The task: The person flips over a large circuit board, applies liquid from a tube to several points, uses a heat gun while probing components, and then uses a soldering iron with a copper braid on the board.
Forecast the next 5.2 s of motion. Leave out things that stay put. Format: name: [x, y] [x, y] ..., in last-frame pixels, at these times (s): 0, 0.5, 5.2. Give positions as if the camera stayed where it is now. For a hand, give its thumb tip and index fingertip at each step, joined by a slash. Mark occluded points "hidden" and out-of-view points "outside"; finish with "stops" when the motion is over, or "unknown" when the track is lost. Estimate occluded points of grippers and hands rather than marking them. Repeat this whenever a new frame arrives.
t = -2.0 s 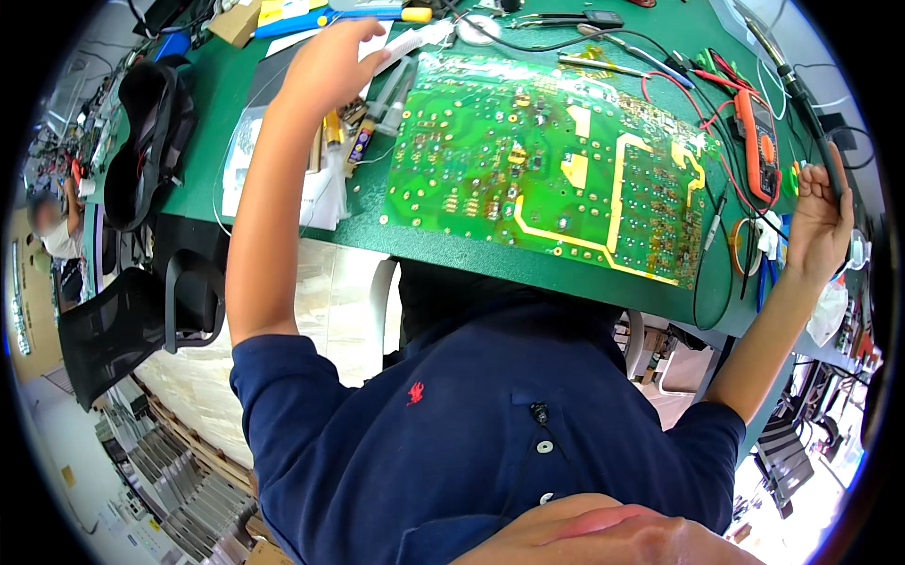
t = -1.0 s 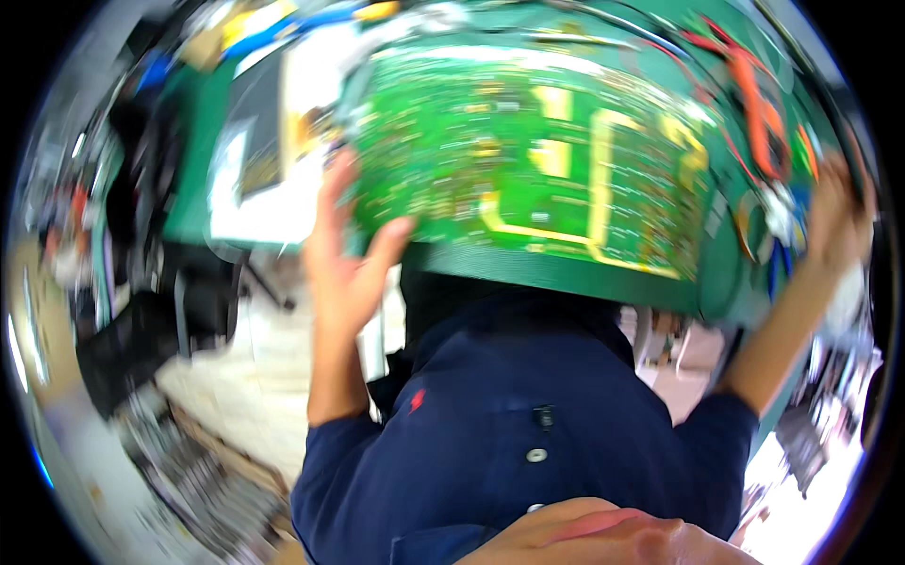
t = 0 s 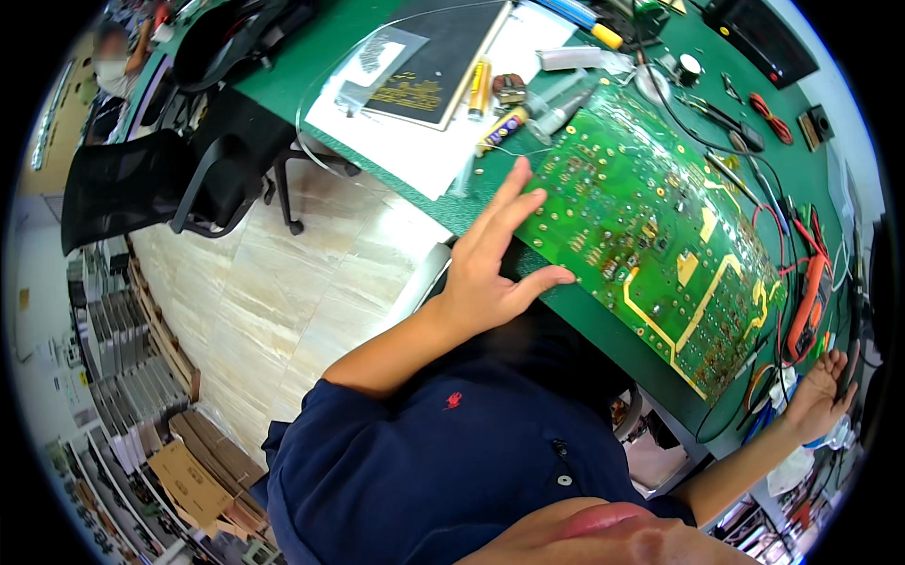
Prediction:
spool of copper desoldering braid: [652, 83] [652, 83] [704, 377]
left hand: [568, 278]/[541, 187] [611, 206]/[599, 130] [721, 361]/[737, 350]

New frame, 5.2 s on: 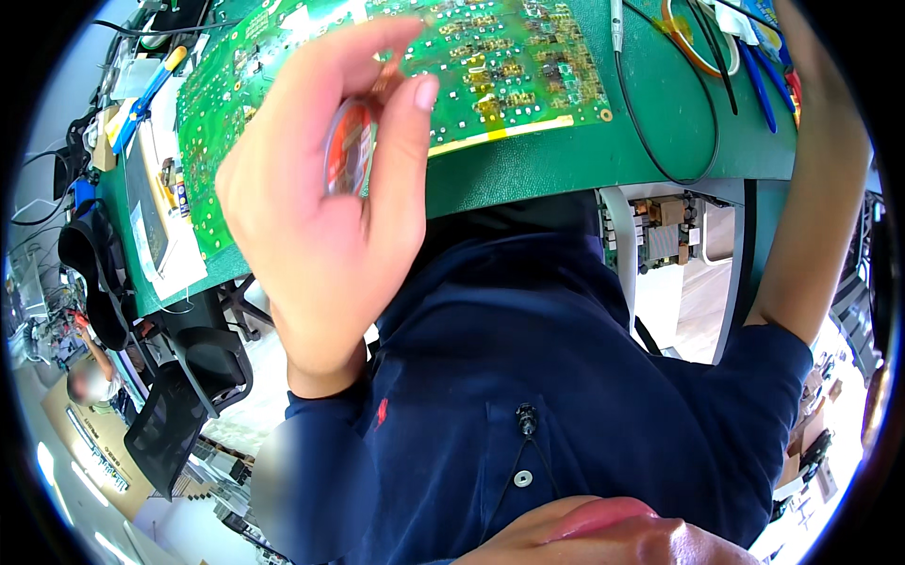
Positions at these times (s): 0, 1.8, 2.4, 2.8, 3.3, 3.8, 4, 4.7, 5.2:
black-handled soldering iron: hidden hidden [708, 31] hidden hidden hidden hidden outside outside
spool of copper desoldering braid: [352, 145] [485, 86] [473, 85] [466, 85] [499, 96] [509, 120] [511, 139] [499, 85] [464, 122]
left hand: [414, 74]/[408, 29] [515, 94]/[544, 76] [504, 90]/[532, 73] [470, 76]/[488, 56] [520, 90]/[543, 78] [536, 135]/[560, 92] [528, 144]/[555, 95] [558, 53]/[548, 14] [540, 96]/[511, 51]

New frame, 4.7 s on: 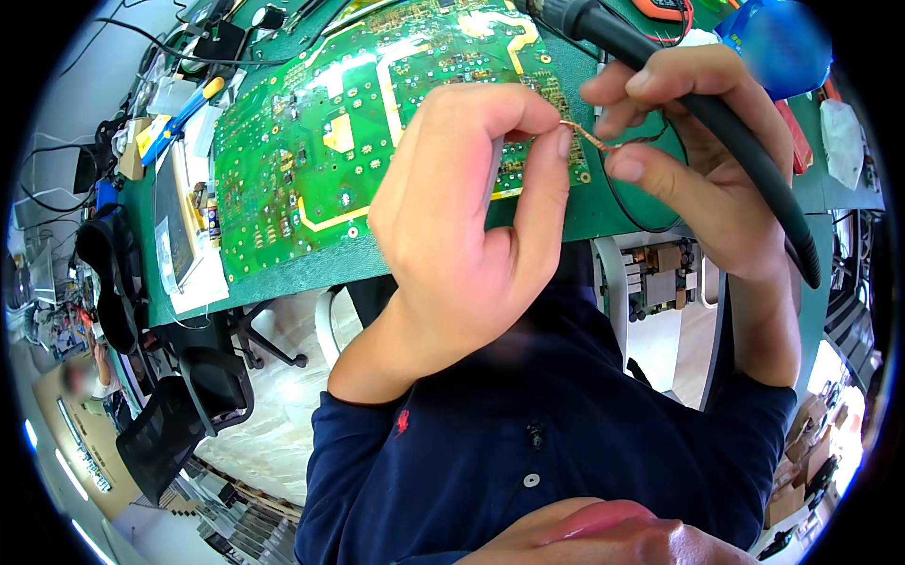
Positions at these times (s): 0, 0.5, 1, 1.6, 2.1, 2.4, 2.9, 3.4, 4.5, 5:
black-handled soldering iron: [643, 54] [654, 45] [647, 50] [704, 79] [769, 80] [732, 55] [718, 59] [715, 107] stops
spool of copper desoldering braid: [495, 162] [468, 190] [450, 194] [452, 181] [490, 181] [505, 199] [496, 215] [500, 205] [513, 201] [509, 203]
left hand: [541, 134]/[532, 107] [526, 170]/[504, 136] [507, 175]/[497, 146] [486, 135]/[489, 118] [509, 175]/[527, 170] [513, 194]/[536, 180] [497, 203]/[520, 181] [512, 226]/[527, 190] [515, 233]/[529, 196] [508, 226]/[527, 192]
right hand: [627, 164]/[640, 82] [654, 130]/[662, 82] [643, 122]/[639, 81] [647, 73]/[642, 43] [716, 29]/outside [770, 40]/outside [779, 95]/[750, 50] [773, 125]/[747, 97] [762, 105]/[733, 97] [762, 97]/[733, 79]

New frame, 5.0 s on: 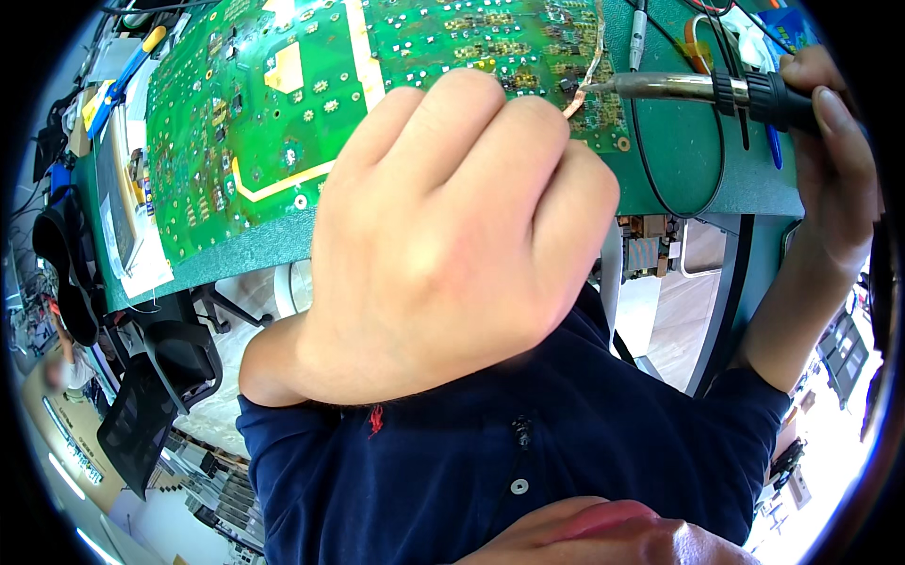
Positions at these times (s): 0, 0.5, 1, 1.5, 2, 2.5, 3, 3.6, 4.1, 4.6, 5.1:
spool of copper desoldering braid: [523, 167] [527, 166] [513, 161] [520, 165] [544, 170] [548, 174] [547, 168] [552, 161] [545, 157] [544, 160] [557, 158]
left hand: [517, 196]/[553, 155] [514, 186]/[552, 154] [486, 166]/[531, 143] [489, 169]/[538, 145] [512, 182]/[556, 159] [516, 182]/[560, 159] [518, 181]/[558, 160] [521, 171]/[561, 149] [516, 171]/[560, 147] [513, 173]/[555, 148] [525, 176]/[566, 149]
right hand: [819, 105]/[799, 76] [822, 99]/[798, 80] [814, 102]/[790, 78] [814, 103]/[789, 77] [818, 103]/[787, 74] [818, 102]/[785, 69] [821, 100]/[792, 70] [818, 101]/[790, 75] [823, 108]/[809, 81] [815, 119]/[805, 98] [814, 122]/[796, 105]

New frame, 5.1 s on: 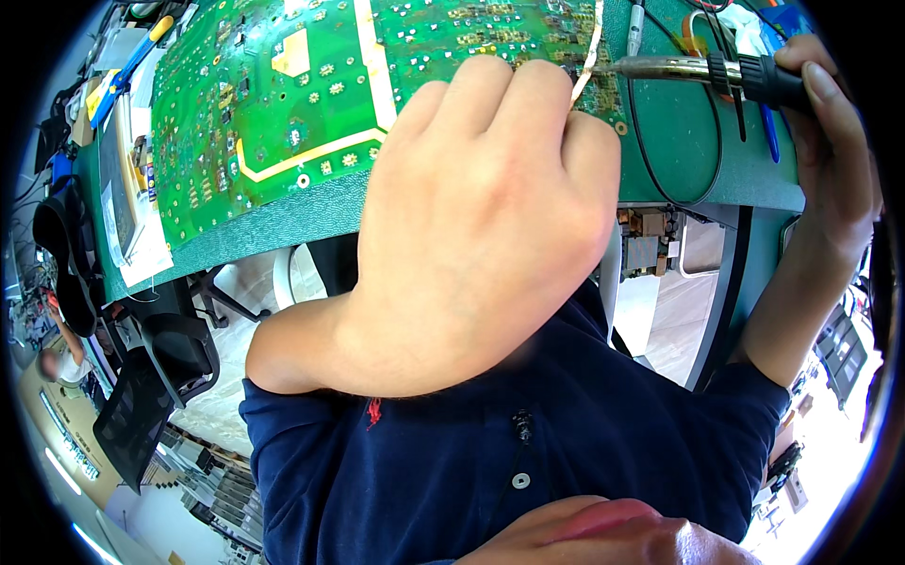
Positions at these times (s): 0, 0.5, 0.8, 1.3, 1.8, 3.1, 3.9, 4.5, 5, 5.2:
spool of copper desoldering braid: [556, 141] [567, 138] [570, 142] [575, 149] [575, 147] [570, 149] [525, 136] [515, 121] [523, 121] [526, 122]
left hand: [525, 160]/[565, 132] [529, 163]/[571, 135] [534, 168]/[573, 141] [539, 177]/[583, 150] [539, 174]/[584, 146] [540, 170]/[587, 142] [507, 142]/[560, 122] [556, 115]/[601, 111] [535, 115]/[583, 103] [521, 119]/[568, 107]
right hand: [809, 113]/[790, 94] [820, 106]/[790, 73] [813, 90]/[785, 70] [816, 101]/[791, 72] [813, 83]/[782, 60] [822, 86]/[787, 53] unknown

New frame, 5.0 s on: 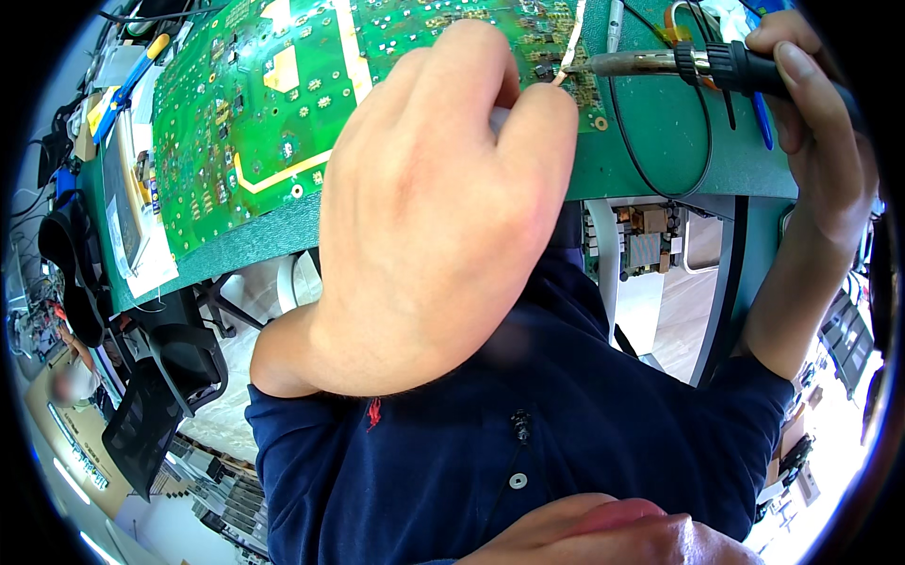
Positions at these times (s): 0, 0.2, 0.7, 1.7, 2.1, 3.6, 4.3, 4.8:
black-handled soldering iron: [731, 66] [731, 66] [728, 66] [778, 37] hidden hidden hidden hidden
spool of copper desoldering braid: [498, 123] [503, 123] [505, 127] [493, 130] [266, 185] [444, 198] [324, 204] [261, 229]
left hand: [511, 116]/[555, 100] [499, 121]/[542, 105] [487, 135]/[530, 114] [489, 132]/[533, 111] [295, 117]/[294, 90] [456, 156]/[487, 137] [391, 155]/[374, 114] [312, 171]/[307, 150]

